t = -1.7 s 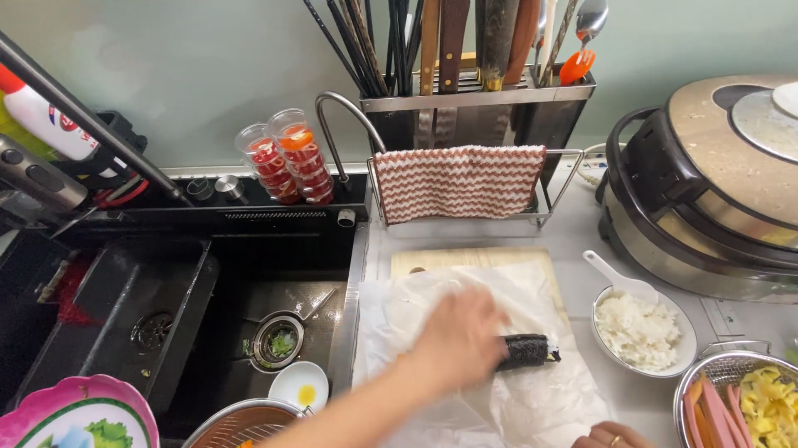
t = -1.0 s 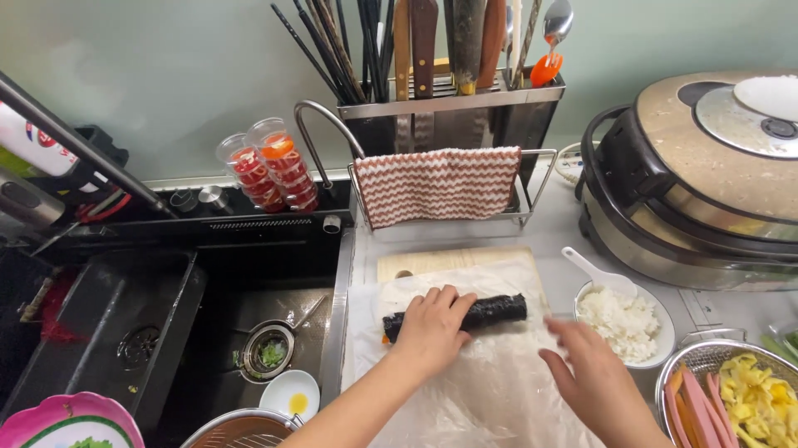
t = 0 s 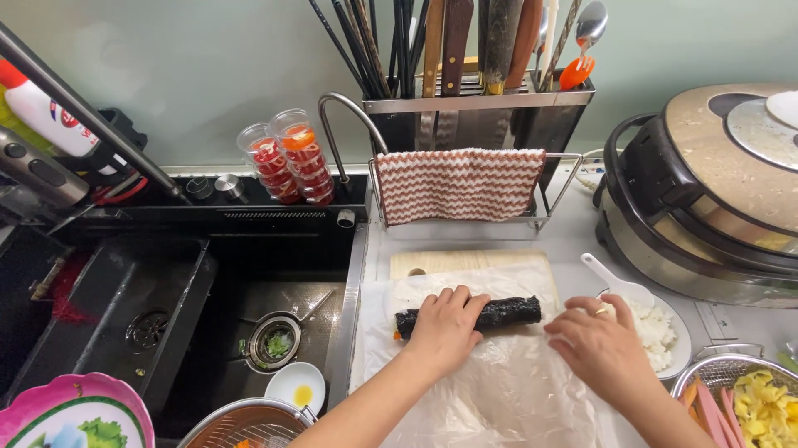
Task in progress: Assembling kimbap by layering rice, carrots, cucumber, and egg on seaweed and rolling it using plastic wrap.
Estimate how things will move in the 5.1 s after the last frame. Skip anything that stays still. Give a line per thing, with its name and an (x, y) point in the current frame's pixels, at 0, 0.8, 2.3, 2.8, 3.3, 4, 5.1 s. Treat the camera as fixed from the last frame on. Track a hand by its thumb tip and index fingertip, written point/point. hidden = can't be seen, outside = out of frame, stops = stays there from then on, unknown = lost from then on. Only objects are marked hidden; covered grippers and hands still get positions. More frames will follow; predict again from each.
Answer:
seaweed kimbap roll: (468, 317) (467, 317) (469, 317) (472, 276) (482, 364) (476, 343) (480, 351)
translucent white plastic wrap sheet: (484, 370) (484, 370) (484, 370) (484, 370) (478, 345) (471, 312) (474, 316)
left hand: (478, 334)/(485, 298) (518, 405)/(538, 369) (484, 348)/(481, 296) (486, 294)/(496, 267) (502, 355)/(488, 341) (449, 326)/(476, 296) (477, 373)/(455, 329)
right hand: (550, 341)/(549, 333) (650, 342)/(640, 329) (662, 400)/(672, 356) outside/(521, 442) unknown

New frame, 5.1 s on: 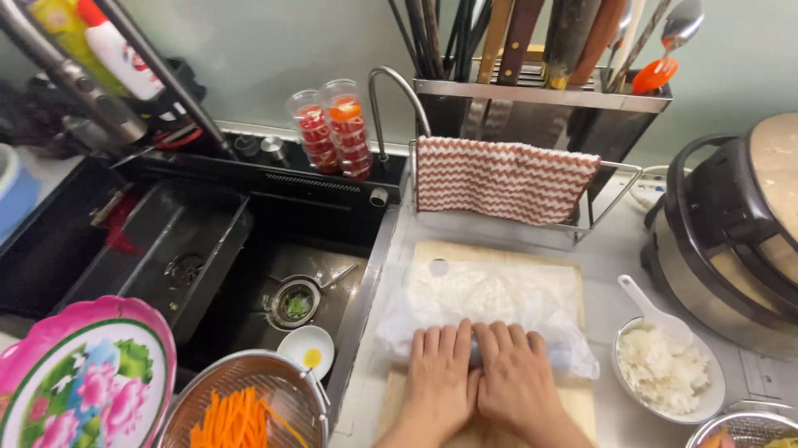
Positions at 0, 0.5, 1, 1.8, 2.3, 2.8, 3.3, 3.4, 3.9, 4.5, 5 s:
seaweed kimbap roll: (489, 350) (501, 342) (486, 313) (497, 302) (500, 297) (502, 282) (498, 269) (498, 268) (498, 267) (500, 374) (492, 373)
translucent white plastic wrap sheet: (489, 314) (499, 315) (489, 300) (494, 299) (493, 298) (494, 288) (492, 282) (492, 281) (492, 278) (498, 328) (496, 331)
left hand: (481, 371)/(467, 323) (491, 377)/(484, 329) (472, 350)/(473, 310) (496, 341)/(483, 293) (482, 334)/(485, 291) (491, 290)/(483, 281) (496, 291)/(487, 262) (487, 292)/(483, 269) (499, 285)/(483, 256) (490, 383)/(481, 325) (465, 328)/(468, 294)
right hand: (483, 373)/(477, 331) (497, 380)/(490, 328) (503, 354)/(498, 308) (501, 344)/(504, 299) (528, 341)/(511, 292) (512, 307)/(508, 270) (497, 300)/(495, 261) (505, 301)/(498, 260) (501, 295)/(505, 260) (519, 370)/(519, 322) (539, 328)/(545, 328)

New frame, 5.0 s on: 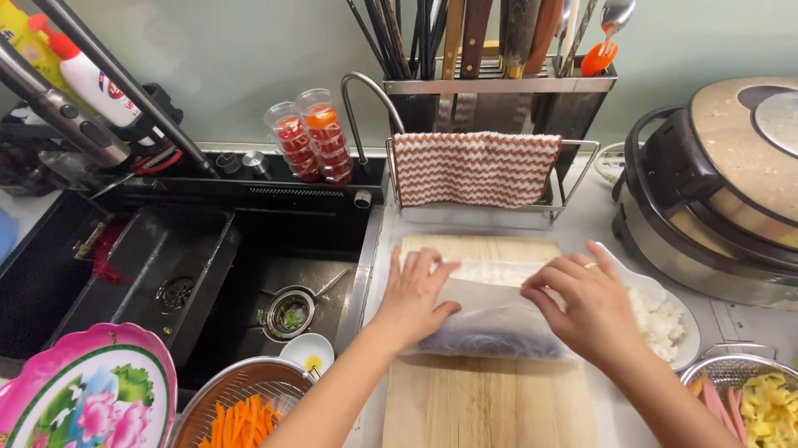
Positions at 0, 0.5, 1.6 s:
seaweed kimbap roll: (486, 342) (486, 342) (499, 270)
translucent white plastic wrap sheet: (486, 309) (480, 350) (480, 350)
left hand: (457, 308)/(456, 276) (459, 434)/(455, 414) (502, 272)/(509, 248)

